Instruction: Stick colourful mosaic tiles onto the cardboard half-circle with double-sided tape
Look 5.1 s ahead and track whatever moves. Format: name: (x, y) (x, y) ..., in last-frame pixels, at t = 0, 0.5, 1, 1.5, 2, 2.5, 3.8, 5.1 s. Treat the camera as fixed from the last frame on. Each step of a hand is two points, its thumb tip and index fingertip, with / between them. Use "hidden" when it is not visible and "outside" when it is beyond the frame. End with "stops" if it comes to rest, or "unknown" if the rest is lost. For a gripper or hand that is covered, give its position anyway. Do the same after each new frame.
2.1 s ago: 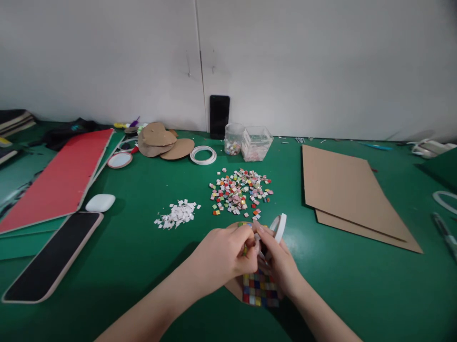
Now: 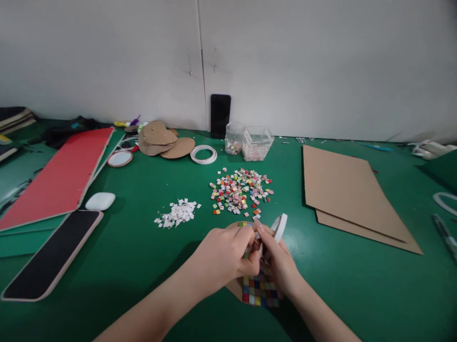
small square mosaic tile: (257, 235) hidden hidden hidden (249, 233) (252, 225) (260, 214) (251, 221)
left hand: (248, 248)/(248, 254) (249, 241)/(249, 249) (246, 239)/(247, 246) (242, 242)/(242, 250) (208, 213)/(210, 215) (184, 204)/(182, 212) (193, 198)/(189, 212) (195, 201)/(187, 209)
right hand: (256, 226)/(251, 239) (257, 226)/(252, 242) (252, 227)/(245, 240) (254, 222)/(254, 243) (253, 226)/(252, 247) (254, 225)/(260, 248) (265, 218)/(263, 240) (253, 222)/(258, 241)

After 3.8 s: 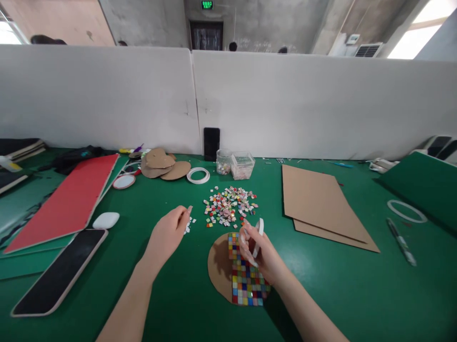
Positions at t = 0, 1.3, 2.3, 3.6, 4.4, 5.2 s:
white double-sided tape roll: (259, 233) (262, 233) (262, 233) (255, 231) (271, 225) (273, 226)
small square mosaic tile: (243, 221) (237, 228) (236, 229) (236, 238) hidden hidden
left hand: (191, 212)/(188, 224) (192, 215)/(185, 222) (201, 225)/(198, 223) (234, 242)/(225, 254) (229, 253)/(224, 268) (226, 257)/(228, 262)
right hand: (246, 224)/(247, 243) (238, 228)/(244, 245) (236, 228)/(243, 245) (240, 230)/(241, 255) (254, 216)/(246, 233) (255, 215)/(247, 234)

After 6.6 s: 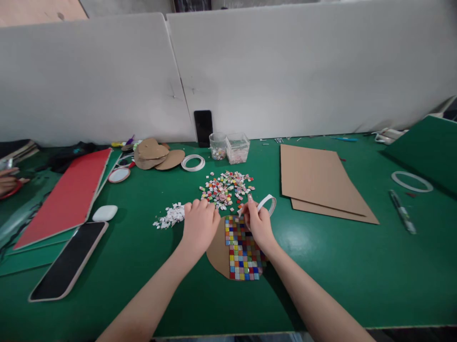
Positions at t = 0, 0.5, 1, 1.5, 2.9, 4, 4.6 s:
white double-sided tape roll: (266, 206) (269, 203) (270, 203) (269, 203) (277, 197) (268, 199) (266, 197)
left hand: (214, 210)/(212, 217) (231, 202)/(230, 202) (225, 200)/(225, 202) (224, 200)/(221, 205) (229, 209)/(233, 210) (226, 203)/(228, 204) (211, 192)/(210, 197)
right hand: (250, 198)/(243, 214) (254, 193)/(245, 204) (255, 193)/(245, 206) (252, 194)/(243, 206) (254, 192)/(250, 195) (243, 205)/(245, 200) (245, 205)/(245, 188)

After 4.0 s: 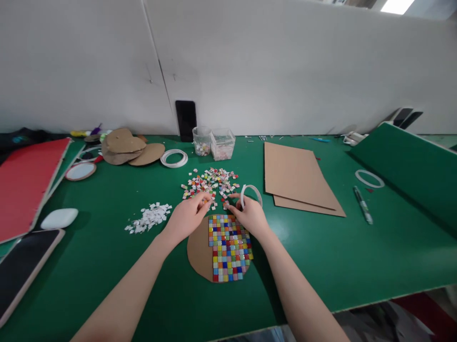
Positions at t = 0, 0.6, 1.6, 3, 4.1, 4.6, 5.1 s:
white double-sided tape roll: (251, 198) (250, 196) (238, 194) (242, 190) (240, 191) (241, 190) (251, 190)
left hand: (210, 203)/(211, 203) (193, 192)/(192, 196) (200, 196)/(201, 201) (193, 199)/(181, 212) (201, 209)/(190, 215) (195, 204)/(191, 211) (200, 198)/(193, 211)
right hand: (227, 204)/(229, 198) (229, 204)/(229, 186) (224, 201)/(220, 192) (230, 191)/(227, 193) (233, 190)/(234, 199) (234, 189)/(234, 197) (248, 181)/(248, 185)

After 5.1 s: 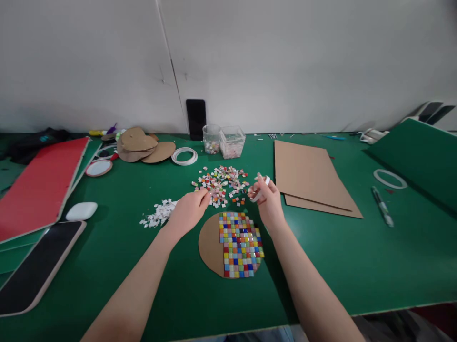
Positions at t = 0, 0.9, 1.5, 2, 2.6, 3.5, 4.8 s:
white double-sided tape roll: (263, 187) (247, 197) (247, 196) (252, 191) (238, 198) (249, 204) (250, 204)
small square mosaic tile: (209, 192) (220, 205) (224, 199) (223, 193) hidden hidden hidden
left hand: (211, 195)/(204, 207) (224, 197)/(218, 211) (224, 196)/(225, 207) (223, 194)/(217, 210) (229, 204)/(224, 212) (229, 208)/(228, 221) (232, 207)/(236, 215)
right hand: (260, 178)/(259, 183) (219, 210)/(233, 213) (227, 200)/(227, 208) (233, 192)/(234, 197) (228, 195)/(233, 211) (235, 205)/(234, 220) (239, 202)/(236, 218)

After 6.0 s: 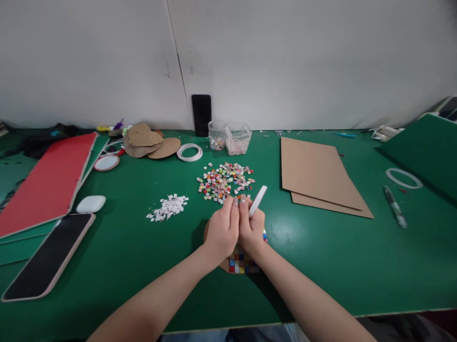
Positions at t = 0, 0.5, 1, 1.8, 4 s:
left hand: (237, 205)/(241, 212) (235, 201)/(241, 210) (234, 204)/(243, 208) outside unknown

